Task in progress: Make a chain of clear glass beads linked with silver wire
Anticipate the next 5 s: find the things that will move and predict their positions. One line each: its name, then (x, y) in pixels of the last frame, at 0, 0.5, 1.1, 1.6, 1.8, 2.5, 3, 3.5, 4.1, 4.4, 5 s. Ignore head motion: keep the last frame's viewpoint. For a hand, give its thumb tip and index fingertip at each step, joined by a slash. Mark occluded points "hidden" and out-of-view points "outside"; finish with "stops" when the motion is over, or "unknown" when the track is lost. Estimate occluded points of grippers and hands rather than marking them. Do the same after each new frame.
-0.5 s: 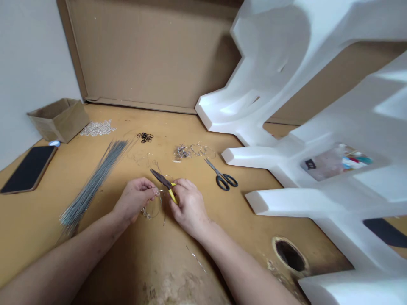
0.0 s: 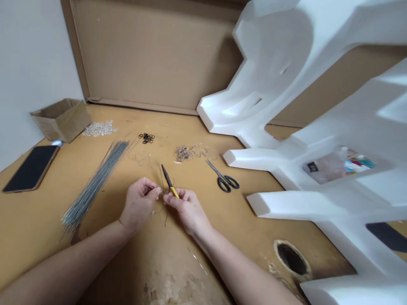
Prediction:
left hand: (161, 188)/(157, 189) (161, 188)/(157, 189) (163, 189)/(157, 189) (162, 189)/(156, 190) (165, 191)/(157, 191) (163, 190)/(156, 192) (164, 193)/(158, 194) (165, 195)/(163, 197) (166, 191)/(163, 195) (168, 194)/(166, 192) (167, 201)/(165, 195)
right hand: (162, 194)/(170, 202) (159, 197)/(164, 205) (167, 189)/(172, 199) (164, 196)/(168, 206) (168, 199)/(167, 205) (163, 193)/(166, 202) (169, 195)/(174, 203) (169, 193)/(173, 203) stops

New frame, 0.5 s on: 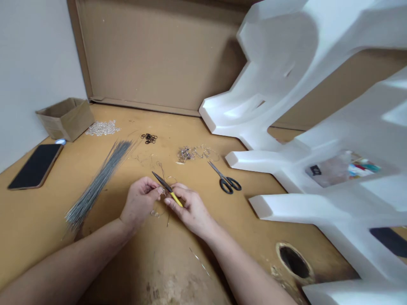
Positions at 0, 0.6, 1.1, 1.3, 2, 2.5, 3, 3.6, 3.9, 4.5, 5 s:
yellow-handled needle-nose pliers: (171, 192) (177, 187) (174, 192) (175, 192) (175, 190) (178, 189) stops
silver wire loop with clear glass beads: (157, 203) (160, 205) (160, 204) (161, 205) (161, 203) (161, 205) (165, 200) stops
left hand: (164, 189)/(160, 190) (166, 189)/(160, 190) (165, 190)/(159, 190) (168, 191)/(160, 191) (166, 190)/(159, 192) (167, 193)/(161, 195) (167, 195)/(165, 197) (169, 191)/(166, 195) (171, 195)/(169, 192) (170, 201)/(168, 196) (167, 197)/(167, 196)
right hand: (162, 197)/(167, 205) (170, 189)/(174, 200) (167, 197)/(171, 207) (171, 200)/(170, 206) (167, 194)/(169, 202) (172, 195)/(177, 203) (171, 194)/(176, 203) (172, 189)/(176, 200) (172, 189)/(179, 201) (171, 191)/(177, 202) (168, 191)/(170, 199)

